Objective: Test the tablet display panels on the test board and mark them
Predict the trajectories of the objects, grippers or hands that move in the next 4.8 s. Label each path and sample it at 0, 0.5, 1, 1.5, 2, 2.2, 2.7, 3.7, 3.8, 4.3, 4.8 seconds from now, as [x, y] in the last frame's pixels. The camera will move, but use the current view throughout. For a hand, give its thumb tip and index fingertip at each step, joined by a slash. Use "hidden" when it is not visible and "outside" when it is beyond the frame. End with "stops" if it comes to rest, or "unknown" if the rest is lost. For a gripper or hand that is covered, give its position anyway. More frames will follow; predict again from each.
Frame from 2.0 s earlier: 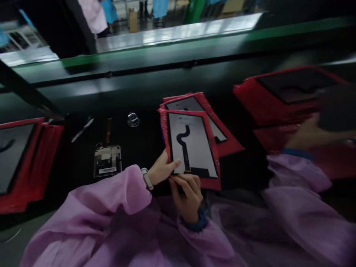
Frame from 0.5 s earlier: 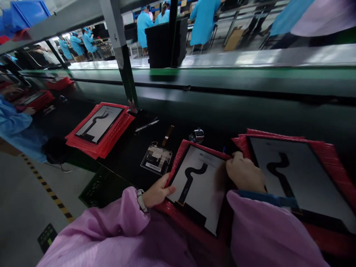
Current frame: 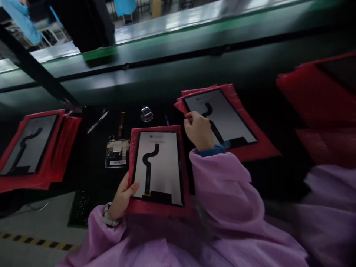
tablet display panel with black flex cable: [158, 168] [161, 165] [164, 151] stops
red bubble-wrap sleeve: [159, 171] [161, 168] [164, 155] stops
blue marker pen: [167, 120] [179, 112] [220, 106] [192, 200] [243, 193] [182, 178] [182, 179] [184, 181] [183, 181] [178, 180] [182, 177]
blue pen cap: hidden hidden [189, 119] [167, 208] [139, 176] [142, 167] [144, 168] stops
left hand: [138, 179]/[137, 168] [142, 178]/[138, 166] [142, 165]/[136, 155] [175, 209]/[173, 216] [143, 178]/[143, 185] [145, 167]/[147, 168] [146, 170]/[149, 169] stops
right hand: [186, 120]/[184, 117] [176, 114]/[178, 115] [222, 102]/[223, 106] [167, 192]/[173, 210] [235, 173]/[219, 181] [165, 168]/[165, 168] [168, 168]/[175, 181] [167, 168]/[174, 181] [167, 168]/[173, 181] [164, 169]/[171, 182] [164, 167]/[171, 176]

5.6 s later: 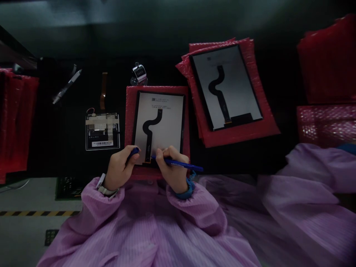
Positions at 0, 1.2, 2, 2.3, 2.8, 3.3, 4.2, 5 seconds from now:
tablet display panel with black flex cable: [160, 128] [160, 128] [160, 128] [160, 128] [152, 124] [155, 121] stops
red bubble-wrap sleeve: [158, 131] [158, 131] [158, 131] [158, 131] [150, 129] [153, 124] stops
blue marker pen: [177, 163] [187, 195] [192, 111] [188, 110] stops
blue pen cap: [135, 151] [156, 197] [190, 98] [184, 99] hidden hidden hidden hidden
orange ribbon cable of the test board: [103, 90] [103, 90] [103, 90] [103, 90] [103, 90] [102, 87] [96, 78] hidden
left hand: [138, 153]/[140, 152] [156, 203]/[156, 198] [148, 170]/[140, 152] [142, 173]/[137, 155] [125, 132]/[125, 126] [108, 86]/[89, 70] [99, 81]/[107, 81] [128, 112]/[130, 118]
right hand: [158, 150]/[166, 164] [169, 189]/[145, 178] [184, 124]/[196, 113] [167, 154]/[175, 137] [158, 141]/[172, 120] [143, 123]/[148, 98] [141, 113]/[145, 87] [138, 118]/[139, 125]

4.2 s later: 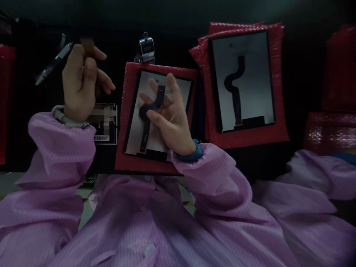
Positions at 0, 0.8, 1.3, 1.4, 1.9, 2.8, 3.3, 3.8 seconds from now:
left hand: [91, 57]/[103, 60] [128, 103]/[129, 110] [130, 109]/[128, 117] [130, 110]/[129, 118] [131, 111]/[129, 119] [131, 110]/[129, 119] [133, 111]/[132, 121] [133, 111]/[129, 119]
right hand: [143, 106]/[150, 73] [138, 112]/[140, 119] [138, 114]/[140, 121] stops

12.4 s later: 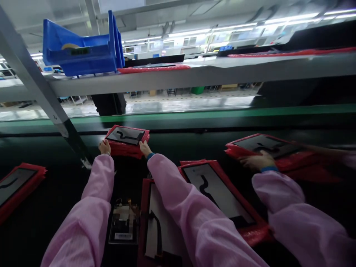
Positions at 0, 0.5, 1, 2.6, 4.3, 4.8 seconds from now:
tablet display panel with black flex cable: [166, 226] [166, 226] [166, 226] [177, 223] [144, 218] [159, 200]
orange ribbon cable of the test board: [132, 208] [132, 208] [132, 208] [127, 202] hidden hidden
stack of display panels in red sleeves: [126, 140] [121, 141] [126, 151] stops
left hand: [109, 138]/[104, 137] [106, 139]/[102, 137] [141, 243]/[146, 242] [144, 240]/[141, 228] [130, 212]/[135, 206] [138, 192]/[150, 190]

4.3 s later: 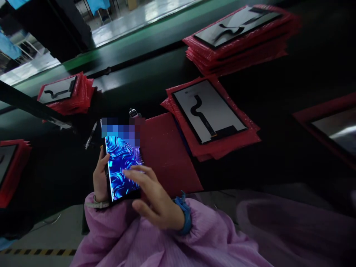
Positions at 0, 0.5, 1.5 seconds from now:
tablet display panel with black flex cable: [122, 159] [137, 139] [144, 145]
left hand: [107, 159]/[111, 152] [111, 139]/[125, 134] [119, 148]/[129, 142]
right hand: [134, 198]/[128, 168] [148, 173]/[149, 150] [138, 156]/[130, 148]

